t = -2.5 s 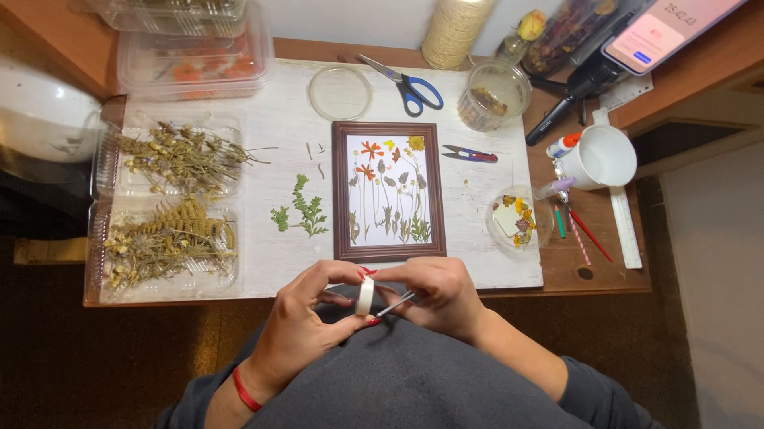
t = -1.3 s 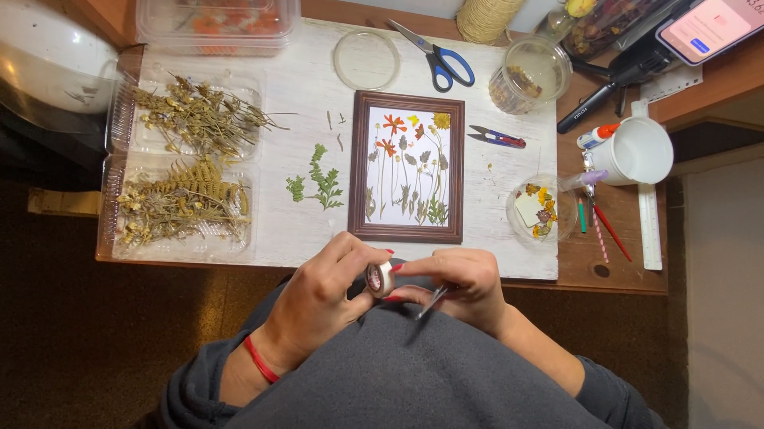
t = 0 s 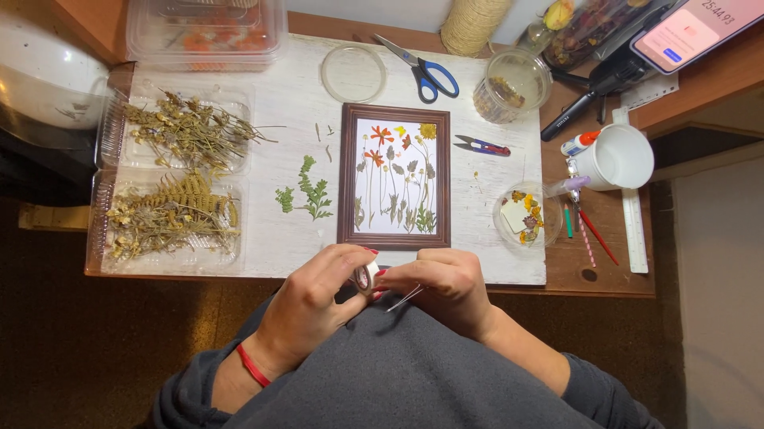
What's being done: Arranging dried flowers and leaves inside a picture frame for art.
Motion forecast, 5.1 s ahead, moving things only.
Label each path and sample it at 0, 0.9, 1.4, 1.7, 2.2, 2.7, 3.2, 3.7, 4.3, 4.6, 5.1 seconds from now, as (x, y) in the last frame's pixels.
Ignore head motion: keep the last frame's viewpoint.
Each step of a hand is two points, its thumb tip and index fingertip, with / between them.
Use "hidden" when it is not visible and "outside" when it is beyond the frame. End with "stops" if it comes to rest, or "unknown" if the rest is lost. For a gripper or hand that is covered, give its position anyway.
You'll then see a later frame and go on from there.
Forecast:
metal tweezers: (405, 298) (411, 293) (407, 295) (391, 302) (373, 278) (367, 287) (445, 183) (464, 166) (476, 171) stops
blue and red thread snips: (483, 147) (483, 147) (483, 147) (483, 147) (483, 147) (483, 147) (483, 147) (483, 147) (478, 147) (481, 138) (488, 181)
left hand: (371, 295)/(371, 255) (368, 293)/(370, 257) (373, 290)/(369, 249) (370, 291)/(370, 252) (370, 292)/(370, 250) (381, 301)/(382, 263) (385, 298)/(387, 268) (385, 300)/(388, 266) (382, 297)/(383, 265) (379, 297)/(379, 263) (380, 286)/(381, 253)
right hand: (387, 290)/(386, 273) (385, 286)/(390, 276) (388, 285)/(389, 265) (384, 287)/(384, 273) (384, 280)/(390, 262) (388, 280)/(389, 266) (467, 187)/(471, 176) (479, 168)/(482, 162) (484, 157)/(482, 140) (492, 146)/(489, 139) (499, 171)/(469, 160)

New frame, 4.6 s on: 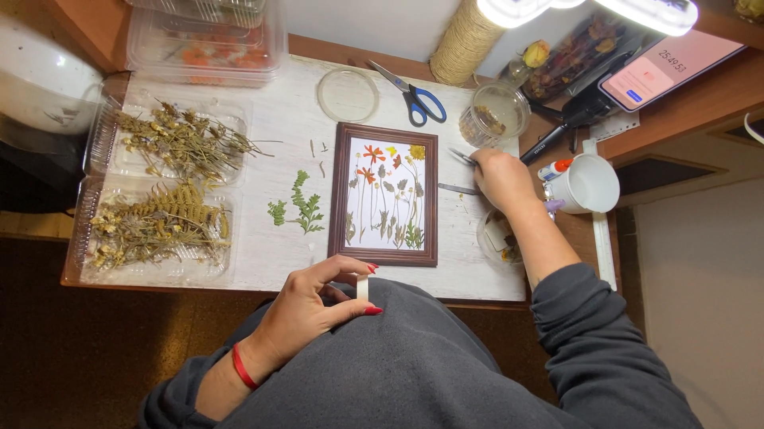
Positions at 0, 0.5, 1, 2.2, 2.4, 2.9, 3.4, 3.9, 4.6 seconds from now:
white tape roll: (362, 287) (364, 279) (371, 265) (382, 277) (381, 277) (381, 277) (380, 276) (379, 275) (307, 253)
blue and red thread snips: (468, 160) (476, 199) (398, 253) (395, 262) (395, 261) (392, 261) (391, 261) (391, 261) (428, 245)
left hand: (372, 307)/(372, 274) (373, 297)/(374, 265) (374, 281)/(380, 252) (388, 296)/(392, 261) (387, 295)/(392, 261) (386, 294)/(391, 260) (385, 294)/(388, 260) (385, 293)/(390, 260) (322, 267)/(318, 229)
right hand: (478, 167)/(475, 160) (486, 191)/(459, 180) (413, 255)/(413, 250) (401, 266)/(405, 260) (400, 268)/(404, 259) (397, 267)/(401, 259) (397, 266)/(403, 259) (394, 264)/(405, 258) (407, 250)/(403, 251)

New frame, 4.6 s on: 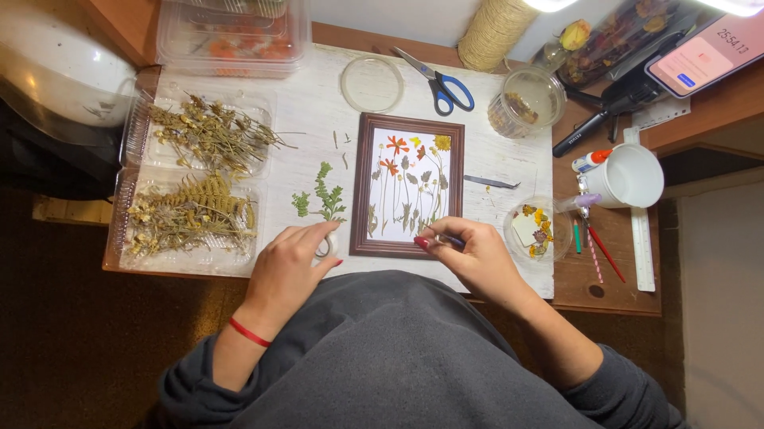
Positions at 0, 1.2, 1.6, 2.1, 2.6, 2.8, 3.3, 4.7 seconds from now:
blue and red thread snips: (446, 240) (485, 153) (495, 169) stops
left hand: (339, 260)/(335, 222) (349, 238)/(369, 210) (365, 245)/(381, 218) stops
right hand: (425, 244)/(421, 244) (493, 165)/(499, 149) (397, 226)/(378, 227) (396, 228)/(375, 234) stops

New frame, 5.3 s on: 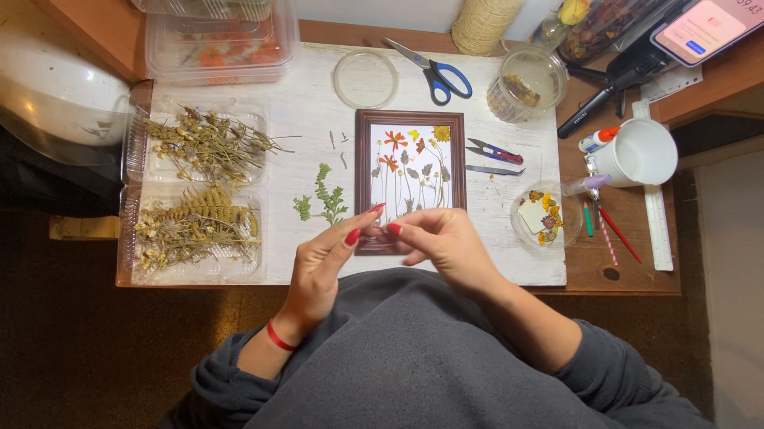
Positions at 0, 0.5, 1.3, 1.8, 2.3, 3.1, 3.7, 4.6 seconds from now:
metal tweezers: (494, 170) (494, 170) (494, 170) (477, 156) (425, 182) (390, 187) (467, 179) (460, 185)
left hand: (353, 237)/(373, 216) (327, 224)/(369, 210) (335, 238)/(340, 194) (338, 225)/(331, 194) (348, 237)/(348, 198) (356, 247)/(367, 212) (350, 238)/(347, 201) (339, 229)/(386, 235)
right hand: (400, 226)/(389, 229) (481, 207)/(484, 206) (499, 176)/(504, 167) (502, 166)/(506, 157) (423, 190)/(417, 189) (393, 198)/(399, 187) (468, 191)/(473, 177) (470, 191)/(468, 180)

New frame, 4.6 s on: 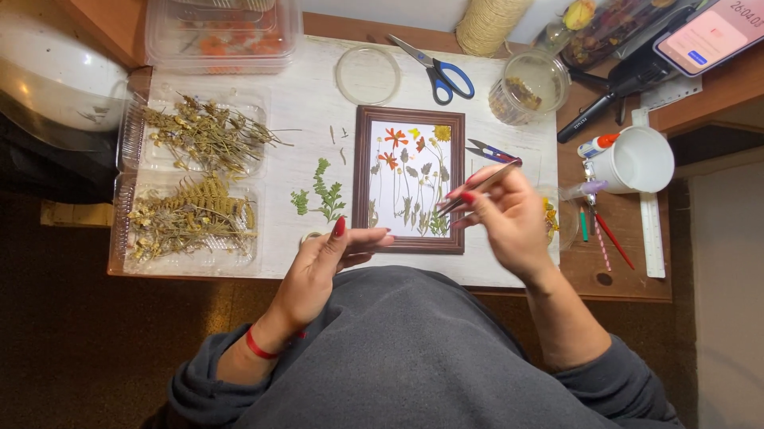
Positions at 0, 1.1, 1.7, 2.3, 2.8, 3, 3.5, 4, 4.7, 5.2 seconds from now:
metal tweezers: (480, 187) (410, 232) (422, 206) (416, 206) (397, 229) (395, 234) (407, 219) (392, 222) (394, 230) (402, 215)
left hand: (339, 226)/(385, 234) (333, 228)/(387, 255) (324, 220)/(381, 255) (325, 218)/(383, 252) (328, 217)/(384, 251) (328, 217)/(383, 253) (328, 217)/(383, 256) (329, 219)/(384, 254) (327, 216)/(383, 255) (324, 209)/(378, 258)
right hand: (471, 193)/(469, 182) (405, 237)/(401, 234) (416, 215)/(408, 214) (406, 226)/(397, 217) (394, 245)/(385, 231) (390, 249)/(385, 240) (401, 237)/(394, 235) (393, 242)/(385, 232) (390, 245)/(385, 236) (392, 238)/(397, 238)

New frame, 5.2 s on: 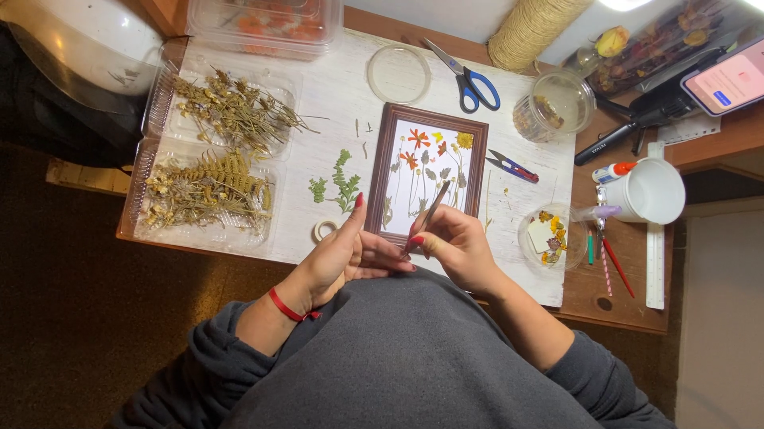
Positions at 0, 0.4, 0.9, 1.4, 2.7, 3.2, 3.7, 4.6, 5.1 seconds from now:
metal tweezers: (427, 216) (457, 191) (448, 166) (444, 163) (443, 162) stops
left hand: (354, 199)/(399, 255) (361, 205)/(395, 241) (375, 198)/(374, 177) (387, 197)/(399, 167) (394, 196)/(406, 165) (393, 198)/(406, 166) (396, 198)/(409, 170) (402, 199)/(409, 178) (401, 199)/(409, 178)
right hand: (416, 237)/(420, 238) (436, 205)/(437, 201) (432, 176)/(437, 175) (430, 175)/(436, 173) (425, 171)/(431, 171) (425, 172)/(431, 171) (424, 172)/(430, 171) (426, 171)/(432, 167) (424, 169)/(431, 164)

